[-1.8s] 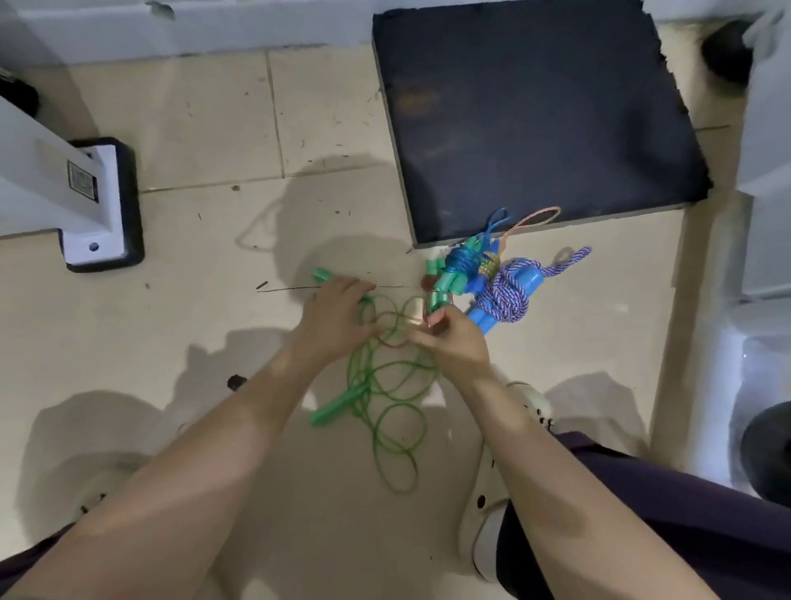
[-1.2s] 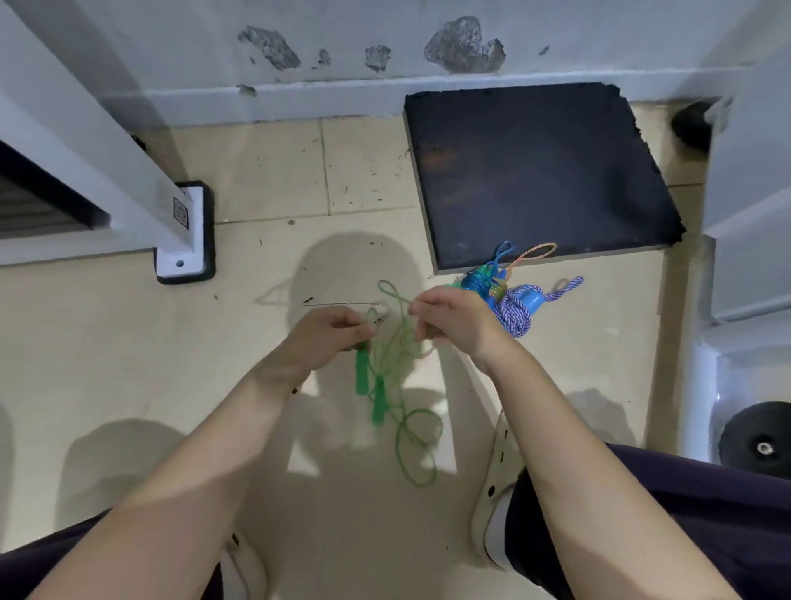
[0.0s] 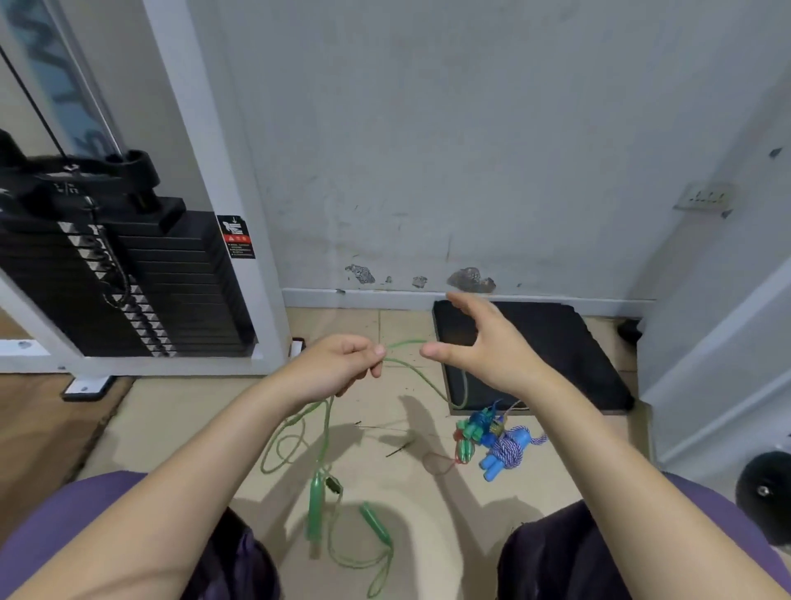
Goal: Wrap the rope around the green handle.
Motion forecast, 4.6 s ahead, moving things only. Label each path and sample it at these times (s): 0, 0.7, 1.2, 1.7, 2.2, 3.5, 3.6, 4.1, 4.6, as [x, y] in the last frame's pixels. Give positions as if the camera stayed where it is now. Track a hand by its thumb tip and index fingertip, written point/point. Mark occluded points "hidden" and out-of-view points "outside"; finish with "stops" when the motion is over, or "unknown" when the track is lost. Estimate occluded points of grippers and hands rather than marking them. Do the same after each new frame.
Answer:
green jump rope: [321, 464] [337, 421] [336, 420] [340, 429] [323, 400] [333, 397] [341, 409] [339, 405] [330, 394]
left hand: [384, 348]/[376, 375] [380, 356]/[376, 375] [369, 361]/[354, 383] [405, 377]/[408, 392] [398, 349]/[394, 366] [395, 353]/[397, 366] [410, 365]/[409, 377] [406, 361]/[406, 373] [392, 352]/[393, 364]
right hand: [420, 351]/[439, 296] [420, 350]/[420, 333] [443, 320]/[444, 337] [404, 371]/[415, 377] [423, 350]/[426, 354] [426, 357]/[437, 336] [407, 381]/[421, 363] [409, 370]/[414, 350] [437, 336]/[444, 327]

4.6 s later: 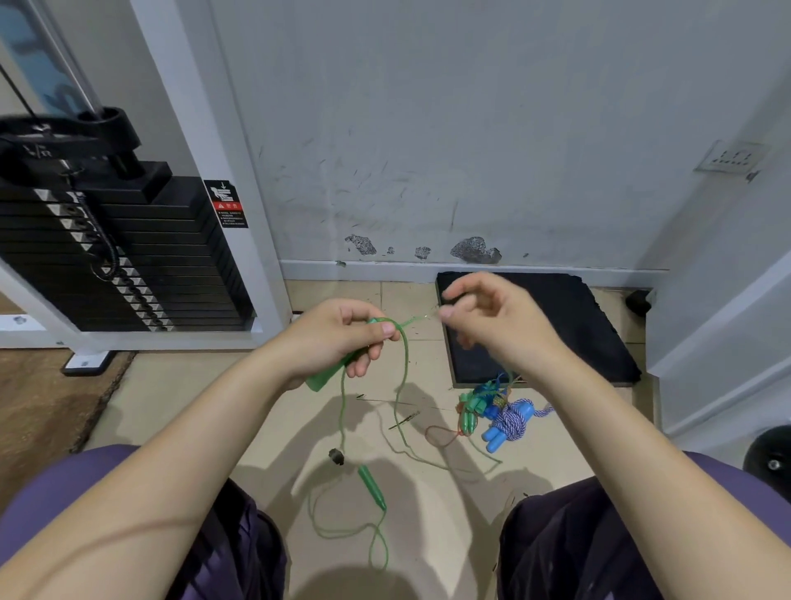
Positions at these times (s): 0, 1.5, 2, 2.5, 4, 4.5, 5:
green jump rope: [326, 374] [335, 373] [330, 382] [319, 383] [307, 364] [326, 377] [355, 389]
left hand: [391, 329]/[393, 342] [398, 335]/[404, 349] [404, 336]/[405, 356] [400, 335]/[399, 349] [375, 318]/[380, 337] [386, 324]/[392, 346] [406, 342]/[413, 350]
right hand: [440, 311]/[447, 302] [404, 353]/[418, 336] [394, 368]/[402, 336] [405, 354]/[415, 319] [455, 298]/[459, 297] [452, 298]/[455, 300] [419, 330]/[424, 326]

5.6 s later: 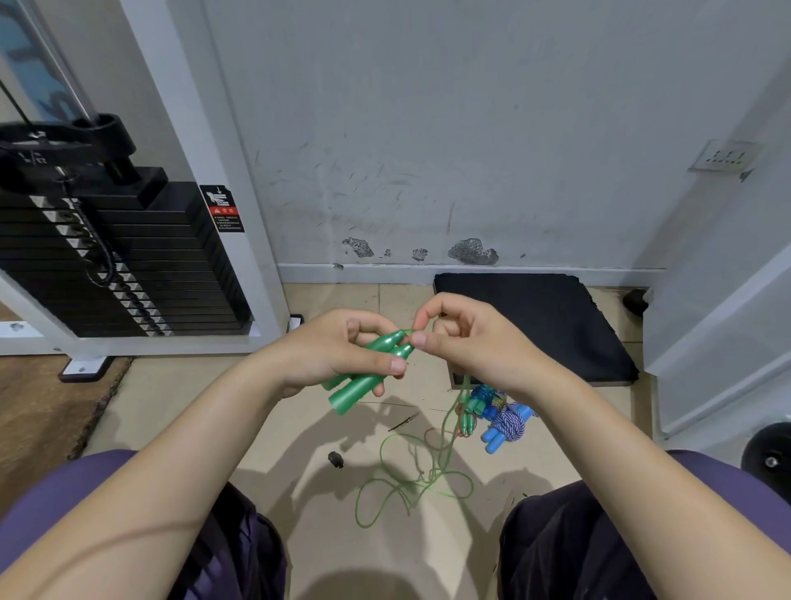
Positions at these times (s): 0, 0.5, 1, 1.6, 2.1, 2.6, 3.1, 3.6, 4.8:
green jump rope: [366, 377] [392, 340] [395, 323] [388, 337] [388, 311] [362, 273] [386, 353] [424, 378] [419, 352]
left hand: [405, 367]/[406, 353] [394, 362]/[393, 364] [393, 330]/[392, 347] [388, 351]/[374, 362] [385, 320]/[391, 337] [357, 282]/[374, 296] [399, 375]/[383, 376] [427, 372]/[397, 404] [403, 352]/[403, 366]
right hand: [412, 336]/[421, 333] [431, 318]/[426, 318] [441, 301]/[442, 302] [416, 346]/[418, 341] [435, 323]/[438, 298] [460, 298]/[462, 303] [407, 352]/[396, 346] [406, 352]/[419, 343] [414, 342]/[401, 328]

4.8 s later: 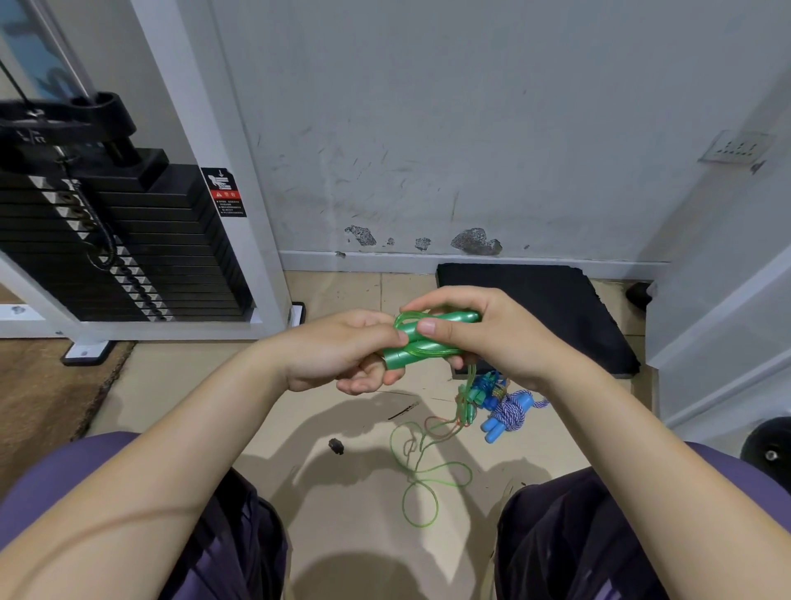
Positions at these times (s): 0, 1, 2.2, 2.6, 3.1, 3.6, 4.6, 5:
green jump rope: [423, 339] [357, 240] [420, 330] [433, 345] [421, 322] [400, 260] [435, 365] [432, 349]
left hand: [407, 339]/[407, 353] [342, 247]/[347, 272] [407, 329]/[391, 345] [425, 350]/[415, 355] [412, 328]/[405, 334] [380, 272]/[386, 273] [416, 366]/[414, 368] [415, 352]/[416, 352]
right hand: [418, 329]/[406, 315] [396, 329]/[407, 338] [430, 303]/[434, 315] [419, 313]/[432, 312] [422, 305]/[421, 307] [412, 317]/[399, 284] [415, 320]/[425, 329] [420, 308]/[421, 323]

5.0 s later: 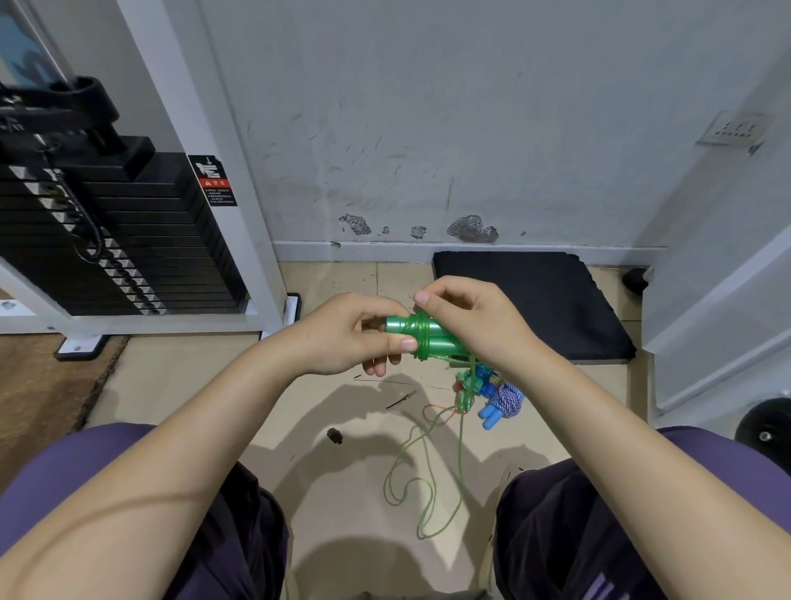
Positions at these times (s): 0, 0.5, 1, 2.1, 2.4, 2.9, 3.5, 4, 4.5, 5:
green jump rope: [428, 336] [418, 318] [403, 259] [416, 354] [414, 341] [412, 334] [384, 259] [385, 286] [413, 324] [410, 326]
left hand: [411, 340]/[412, 340] [411, 324]/[401, 340] [396, 282]/[399, 304] [410, 369]/[393, 377] [431, 350]/[413, 364] [417, 345]/[411, 347] [386, 272]/[384, 253] [388, 295]/[388, 294] [423, 333]/[428, 325] [422, 327]/[418, 318]
right hand: [415, 295]/[416, 311] [422, 303]/[411, 309] [411, 313]/[397, 291] [396, 320]/[413, 332] [399, 309]/[414, 324] [404, 304]/[415, 312] [412, 311]/[409, 295] [409, 289]/[415, 304] [417, 289]/[417, 304] [414, 298]/[424, 310]

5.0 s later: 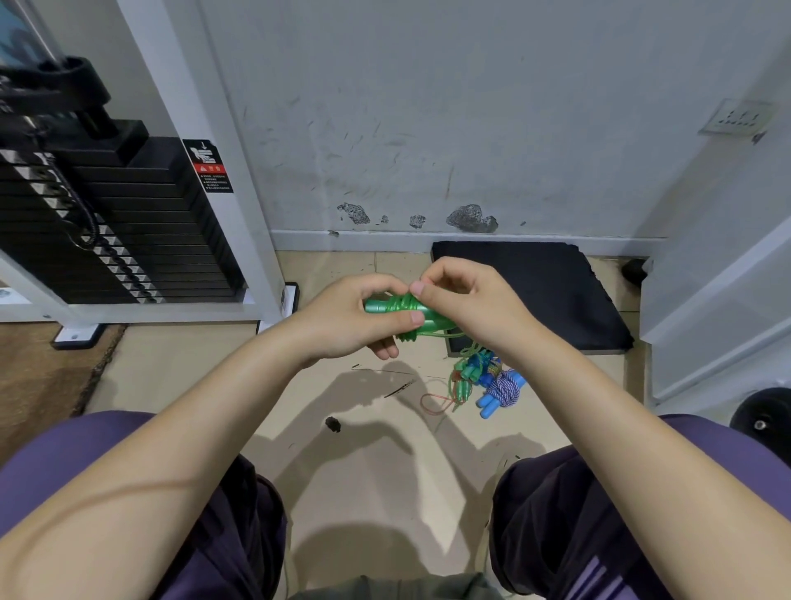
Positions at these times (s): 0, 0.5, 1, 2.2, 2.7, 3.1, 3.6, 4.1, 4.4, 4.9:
green jump rope: [409, 313] [385, 252] [388, 272] [396, 272] [364, 252] [417, 314] [403, 299] [391, 275] [362, 260] [419, 329]
left hand: [421, 314]/[417, 306] [379, 250]/[386, 253] [389, 268]/[387, 267] [402, 268]/[405, 251] [371, 265]/[363, 244] [420, 323]/[420, 301] [421, 292]/[425, 267] [394, 266]/[402, 247] [368, 254]/[357, 246] [432, 332]/[416, 314]
right hand: [413, 285]/[422, 298] [406, 295]/[412, 289] [408, 286]/[413, 288] [422, 271]/[412, 266] [402, 286]/[417, 297] [419, 284]/[431, 286] [419, 278]/[425, 292] [392, 322]/[380, 298] [404, 298]/[422, 319] [422, 284]/[424, 299]

